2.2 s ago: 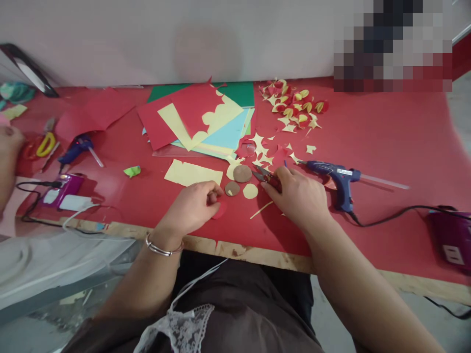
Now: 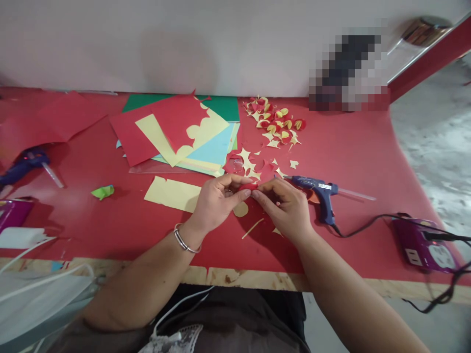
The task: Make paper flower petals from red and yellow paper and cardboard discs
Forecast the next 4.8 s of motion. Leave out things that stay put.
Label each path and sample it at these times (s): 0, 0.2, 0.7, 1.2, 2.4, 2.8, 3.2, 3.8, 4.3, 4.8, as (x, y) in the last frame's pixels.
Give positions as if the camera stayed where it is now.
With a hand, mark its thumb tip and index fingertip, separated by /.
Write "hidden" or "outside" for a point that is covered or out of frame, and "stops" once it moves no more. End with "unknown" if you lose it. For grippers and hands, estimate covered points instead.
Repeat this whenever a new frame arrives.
left hand: (256, 192)/(252, 185) (256, 190)/(253, 187) (254, 191)/(252, 192) (252, 188)/(248, 191) (246, 201)/(244, 198) (251, 197)/(248, 194) (247, 190)/(241, 187) (247, 198)/(247, 189) (255, 199)/(253, 192) (249, 189)/(238, 185)
right hand: (255, 191)/(260, 199) (255, 191)/(258, 198) (255, 191)/(261, 200) (253, 192)/(257, 191) (249, 196)/(261, 208) (251, 196)/(260, 205) (258, 187)/(260, 196) (256, 192)/(263, 200) (253, 196)/(263, 205) (253, 199)/(248, 195)

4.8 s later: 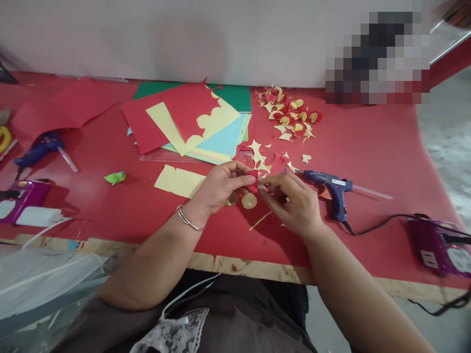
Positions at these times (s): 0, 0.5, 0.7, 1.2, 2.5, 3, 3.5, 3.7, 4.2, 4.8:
red paper circle petal: (252, 177) (261, 182) stops
left hand: (261, 180)/(248, 175) (261, 180)/(263, 181) (268, 189)/(264, 181) (264, 188)/(263, 185) (263, 194)/(264, 184) (264, 190)/(264, 173) (267, 195)/(268, 177) (265, 195)/(270, 178) (267, 194)/(264, 173) (273, 192)/(261, 176)
right hand: (264, 190)/(259, 186) (268, 185)/(271, 189) (266, 185)/(270, 188) (266, 185)/(270, 190) (266, 187)/(270, 191) (267, 182)/(266, 184) (264, 184)/(270, 194) (264, 183)/(271, 193) stops

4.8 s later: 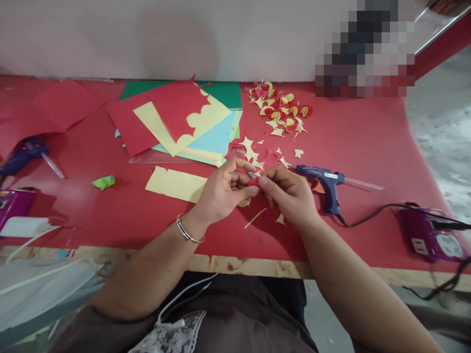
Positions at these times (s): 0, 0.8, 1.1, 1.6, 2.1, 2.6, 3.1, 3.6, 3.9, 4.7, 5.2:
red paper circle petal: (253, 182) (253, 178) (248, 177) (219, 169) hidden hidden hidden hidden hidden hidden hidden
yellow paper circle petal: (244, 201) (244, 201) (244, 201) (243, 200) (244, 192) (246, 176) (251, 179) (253, 179) (252, 182) (252, 181) (254, 178)
left hand: (265, 189)/(253, 173) (258, 178)/(248, 179) (249, 176)/(242, 183) (219, 173)/(221, 170) (248, 186)/(246, 180) (253, 176)/(242, 175) (260, 185)/(254, 182) (256, 180)/(252, 188) (253, 176)/(249, 188) (252, 183)/(247, 187) (255, 178)/(248, 185)
right hand: (257, 178)/(262, 189) (256, 178)/(262, 186) (253, 182)/(261, 191) (249, 195)/(249, 197) (251, 189)/(252, 192) (256, 189)/(249, 186) (256, 183)/(257, 187) (258, 183)/(258, 186) (258, 183)/(259, 187) (257, 182)/(259, 182) (255, 181)/(261, 189)

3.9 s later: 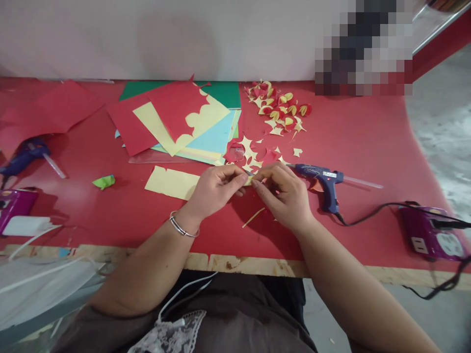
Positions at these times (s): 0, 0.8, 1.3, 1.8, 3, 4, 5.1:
left hand: (251, 175)/(247, 187) (250, 182)/(245, 186) (253, 177)/(245, 184) (252, 184)/(243, 190) (240, 176)/(230, 187) (252, 183)/(244, 184) (257, 183)/(253, 183)
right hand: (256, 182)/(256, 186) (255, 181)/(257, 181) (253, 180)/(259, 188) (250, 182)/(261, 191) (259, 179)/(266, 188) (254, 188)/(253, 186) (257, 181)/(258, 184)

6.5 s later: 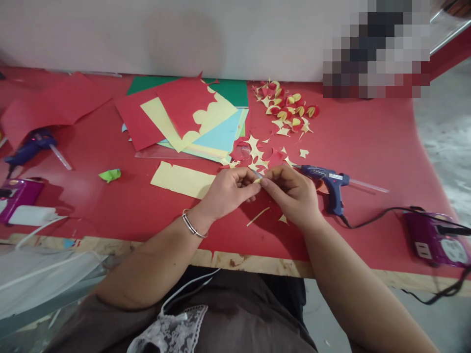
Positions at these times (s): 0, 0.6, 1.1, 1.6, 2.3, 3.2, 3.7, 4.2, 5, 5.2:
yellow paper circle petal: (258, 181) (262, 183) (265, 181) (265, 181) (263, 182) (257, 185) (257, 185) (259, 181) (264, 173) (262, 173)
left hand: (264, 188)/(259, 189) (272, 190)/(258, 194) (268, 177)/(256, 188) (271, 180)/(254, 186) (268, 185)/(249, 192) unknown
right hand: (262, 181)/(265, 185) (266, 180)/(271, 187) (268, 178)/(271, 186) (265, 179)/(272, 187) (267, 180)/(271, 189) (265, 186)/(265, 189) (263, 187)/(264, 189) (271, 184)/(273, 190) (269, 178)/(267, 176) (268, 179)/(266, 176)

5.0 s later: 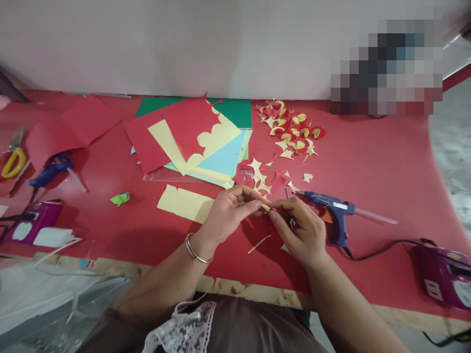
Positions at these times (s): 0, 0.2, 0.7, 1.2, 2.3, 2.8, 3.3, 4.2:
red paper circle petal: hidden hidden hidden (221, 194) (250, 209) (253, 208) (256, 208) (258, 208)
yellow paper circle petal: (266, 208) (264, 208) (263, 208) (261, 210) (261, 212) (255, 214) (259, 213) (258, 211)
left hand: (267, 202)/(261, 202) (266, 202)/(260, 202) (263, 208)/(260, 206) (221, 196)/(228, 190) (251, 206)/(253, 205) (254, 211)/(261, 209) (261, 216)/(263, 212) (265, 216)/(255, 202)
right hand: (271, 213)/(269, 209) (270, 213)/(268, 209) (269, 213)/(266, 213) (268, 212)/(266, 213) (269, 214)/(265, 215) (265, 216)/(261, 218) (263, 215)/(263, 215) (264, 214)/(266, 219)

